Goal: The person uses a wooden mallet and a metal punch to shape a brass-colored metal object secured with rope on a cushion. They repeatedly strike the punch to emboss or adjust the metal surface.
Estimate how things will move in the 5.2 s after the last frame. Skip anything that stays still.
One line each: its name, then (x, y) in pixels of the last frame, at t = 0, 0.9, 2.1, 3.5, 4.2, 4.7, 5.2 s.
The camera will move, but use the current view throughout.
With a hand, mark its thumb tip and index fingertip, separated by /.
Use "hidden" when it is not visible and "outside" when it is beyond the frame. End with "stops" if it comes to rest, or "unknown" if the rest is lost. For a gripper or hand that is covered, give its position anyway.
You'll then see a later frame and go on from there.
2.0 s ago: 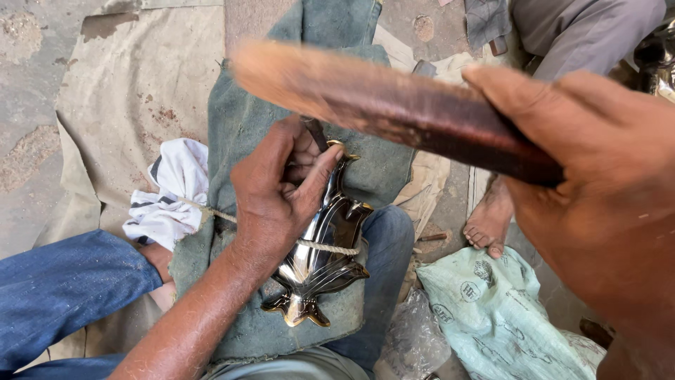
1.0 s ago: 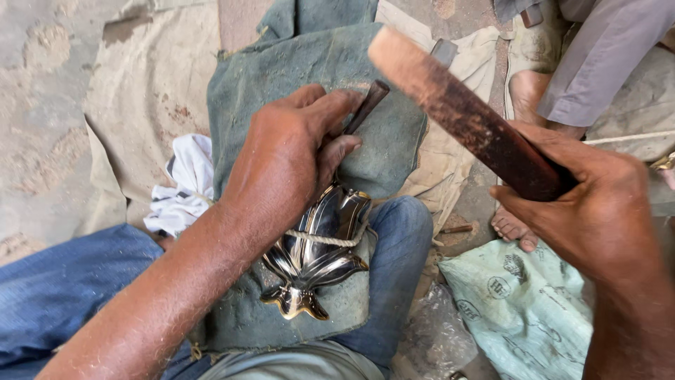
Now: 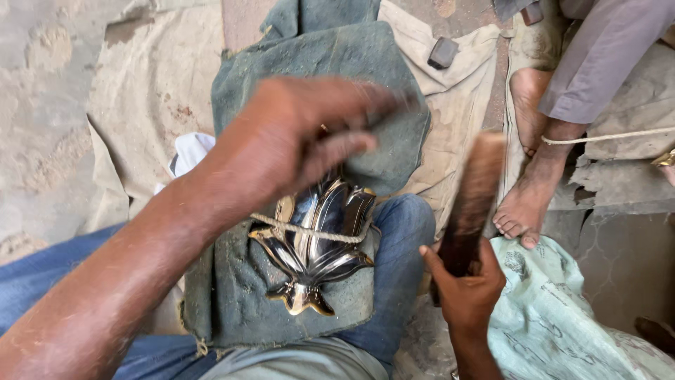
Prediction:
wooden mallet stick: (469, 216) (437, 27) (559, 61) (583, 210) (422, 248) (491, 54) (486, 145)
dark metal punch: (380, 111) (313, 113) (349, 109) (392, 158) (326, 194) (363, 247) (400, 300)
small grey block: (443, 53) (443, 53) (443, 53) (443, 53) (443, 53) (443, 53) (435, 104)
left hand: (376, 139)/(397, 99) (339, 138)/(316, 109) (353, 147)/(342, 103) (371, 170)/(397, 148) (328, 221)/(336, 193) (375, 297)/(389, 281) (381, 300)/(393, 273)
right hand: (428, 249)/(448, 240) (525, 85)/(474, 45) (513, 139)/(528, 92) (473, 235)/(492, 229) (411, 269)/(411, 241) (481, 77)/(495, 40) (513, 183)/(492, 148)

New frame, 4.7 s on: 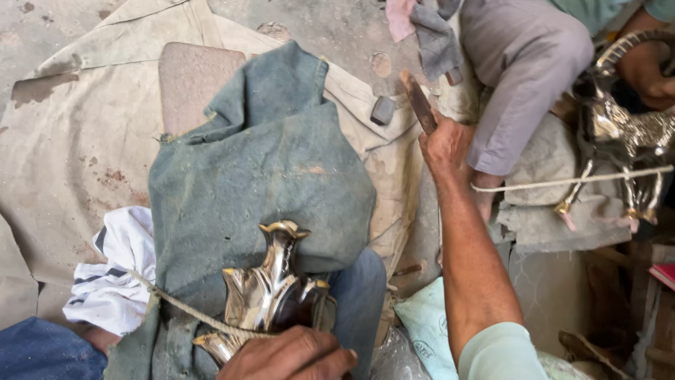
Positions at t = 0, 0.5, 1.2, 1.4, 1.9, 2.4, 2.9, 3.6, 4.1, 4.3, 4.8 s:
wooden mallet stick: (424, 111) (426, 193) (420, 154) (450, 214) (401, 248) (550, 217) (370, 147) (383, 112) (339, 158) (352, 149) (541, 153)
dark metal punch: (319, 325) (359, 375) (339, 334) (335, 340) (256, 220) (275, 188) (294, 195) (279, 194) (271, 198) (270, 199) (270, 204)
small grey block: (383, 110) (379, 163) (376, 161) hidden hidden hidden hidden hidden hidden hidden hidden
left hand: (334, 370)/(347, 350) (340, 374)/(350, 349) (341, 345)/(342, 324) (335, 347)/(338, 326) (269, 243)/(261, 218) (290, 217)/(278, 172) (301, 229)/(294, 182) (298, 223)/(276, 188) (295, 217)/(268, 210) (294, 216)/(264, 215) (295, 222)/(265, 216)
right hand: (417, 130)/(426, 99) (452, 227)/(432, 196) (444, 174)/(432, 150) (491, 240)/(481, 210) (383, 314)/(388, 276) (459, 261)/(505, 213) (442, 174)/(412, 117) (420, 160)/(368, 112) (429, 182)/(389, 140) (451, 182)/(411, 134) (485, 150)/(478, 144)

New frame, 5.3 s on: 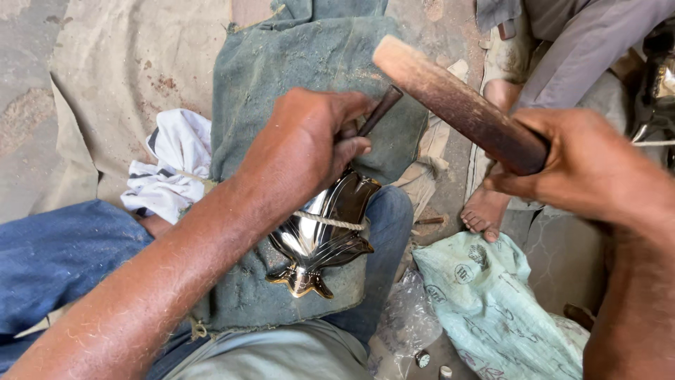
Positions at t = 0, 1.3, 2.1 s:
wooden mallet stick: (464, 109) (563, 142) (449, 12)
dark metal punch: (376, 114) (333, 104) (317, 110)
left hand: (369, 148)/(373, 106) (347, 137)/(334, 105) (339, 133)/(314, 127)
right hand: (489, 171)/(506, 152) (481, 208)/(509, 183) (471, 64)/(478, 5)

